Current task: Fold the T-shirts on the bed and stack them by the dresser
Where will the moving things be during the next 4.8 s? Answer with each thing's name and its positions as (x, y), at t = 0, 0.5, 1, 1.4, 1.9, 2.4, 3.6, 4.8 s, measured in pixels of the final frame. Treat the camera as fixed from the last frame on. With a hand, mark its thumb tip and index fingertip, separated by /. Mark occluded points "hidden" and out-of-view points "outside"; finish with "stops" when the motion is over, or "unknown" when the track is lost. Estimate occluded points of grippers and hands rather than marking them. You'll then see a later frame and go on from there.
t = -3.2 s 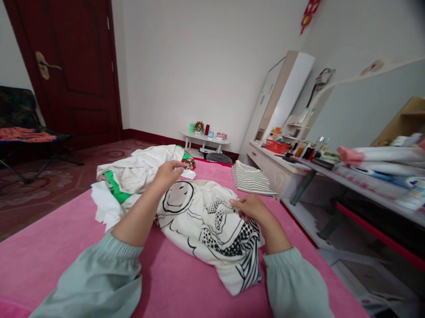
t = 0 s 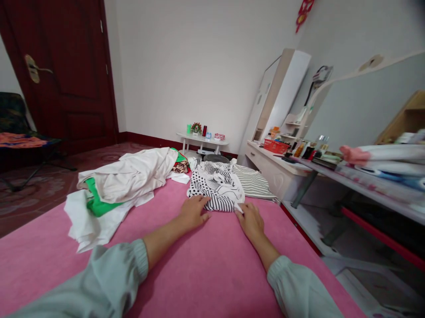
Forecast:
black-and-white patterned T-shirt: (216, 185) (215, 186) (193, 203) (190, 205) (204, 232) (200, 249) (204, 210) (213, 227)
left hand: (209, 214)/(211, 200) (192, 190)/(196, 192) (157, 216)/(163, 211) (146, 238)/(165, 226) (116, 260)/(129, 271) outside (214, 210)/(211, 198) (217, 214)/(220, 205)
right hand: (239, 211)/(237, 205) (228, 209)/(224, 210) (179, 254)/(160, 250) (232, 216)/(228, 207) (297, 257)/(274, 228) outside (230, 177)/(231, 174) (257, 197)/(260, 192)

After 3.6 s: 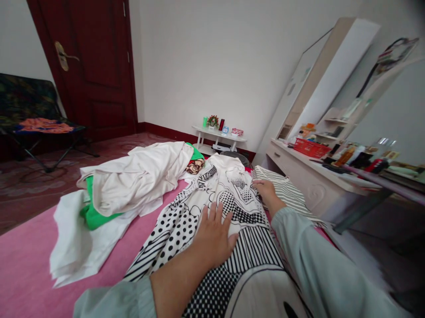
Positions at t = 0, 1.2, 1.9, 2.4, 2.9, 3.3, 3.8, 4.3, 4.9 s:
black-and-white patterned T-shirt: (222, 225) (235, 254) (226, 271) (227, 280) (219, 275) (219, 268) (218, 275) (218, 270) (217, 260)
left hand: (240, 235)/(233, 213) (244, 243)/(246, 226) (187, 258)/(199, 239) (150, 262)/(170, 257) (216, 243)/(224, 229) (201, 194)/(202, 188) (184, 176)/(185, 176) (212, 193)/(213, 183) (209, 188)/(210, 183)
right hand: (256, 184)/(257, 181) (300, 222)/(303, 214) (321, 302)/(304, 278) outside (246, 232)/(241, 226) (243, 224)/(238, 221) (244, 224)/(238, 221) (245, 224)/(238, 221) (257, 189)/(257, 185)

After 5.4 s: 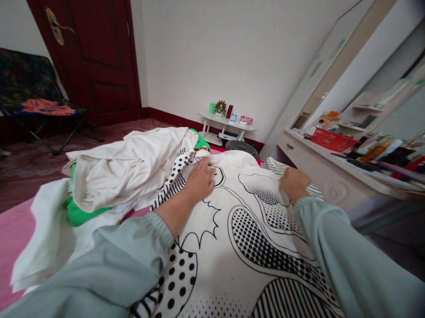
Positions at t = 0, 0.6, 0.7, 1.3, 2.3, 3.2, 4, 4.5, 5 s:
black-and-white patterned T-shirt: (222, 256) (219, 257) (220, 256) (222, 255) (220, 260) (213, 285) (215, 284) (217, 277) (217, 279)
left hand: (214, 181)/(215, 170) (213, 181)/(212, 175) (213, 181)/(212, 175) (206, 170)/(199, 155) (205, 172)/(199, 157) (178, 228)/(185, 205) (149, 216)/(154, 197) (184, 176)/(189, 152) (182, 148)/(176, 152)
right hand: (286, 175)/(287, 174) (216, 159)/(215, 148) (212, 160)/(213, 150) (227, 164)/(230, 155) (236, 213)/(238, 194) (248, 220)/(251, 204) (262, 233)/(265, 215) stops

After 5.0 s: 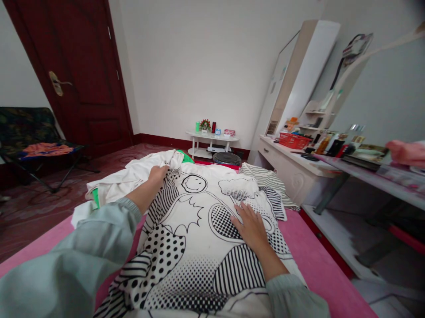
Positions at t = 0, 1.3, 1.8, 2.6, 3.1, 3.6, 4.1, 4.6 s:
black-and-white patterned T-shirt: (203, 256) (202, 261) (201, 262) (199, 253) (221, 231) (224, 232) (219, 223) (219, 225)
left hand: (169, 167)/(166, 171) (153, 242)/(141, 246) (136, 263)/(143, 241) (130, 258)/(135, 241) unknown
right hand: (233, 217)/(236, 207) (234, 218)/(236, 209) (230, 214)/(228, 209) (206, 171)/(211, 168) (221, 188)/(223, 181) (230, 189)/(231, 180) (204, 177)/(199, 173) (201, 171)/(197, 168)

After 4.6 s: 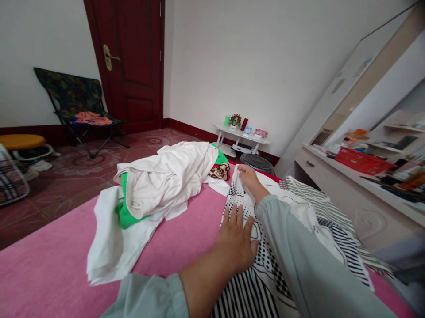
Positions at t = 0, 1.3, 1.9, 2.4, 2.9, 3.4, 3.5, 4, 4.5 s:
black-and-white patterned T-shirt: (262, 261) (276, 271) (282, 290) (289, 296) (281, 291) (264, 273) (263, 267) (258, 258) (254, 263)
left hand: (262, 241)/(253, 217) (260, 243)/(262, 227) (252, 230)/(255, 228) (249, 232)/(255, 228) (249, 221)/(248, 207) (248, 222)/(249, 212) (249, 223)/(248, 213) (250, 223)/(248, 210) (245, 218)/(242, 204)
right hand: (239, 176)/(234, 171) (263, 215)/(263, 203) (304, 228)/(299, 217) unknown

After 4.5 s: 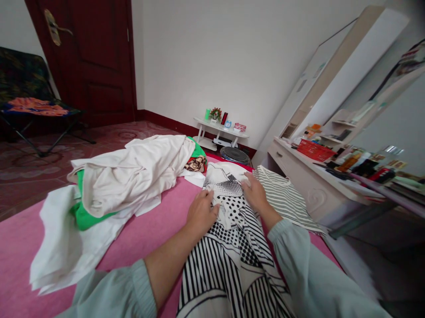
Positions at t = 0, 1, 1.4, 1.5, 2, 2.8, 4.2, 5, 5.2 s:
black-and-white patterned T-shirt: (226, 243) (241, 311) (246, 312) (245, 313) (237, 304) (226, 275) (239, 219) (236, 314) (223, 291)
left hand: (217, 205)/(216, 193) (218, 221)/(229, 207) (224, 221)/(236, 215) (222, 217)/(233, 213) (217, 204)/(225, 203) (216, 208)/(224, 207) (217, 195)/(212, 200) outside/(182, 301) (203, 237)/(193, 212)
right hand: (241, 185)/(242, 176) outside outside outside outside outside/(233, 308) (275, 200)/(263, 204) outside (269, 252)/(265, 245)

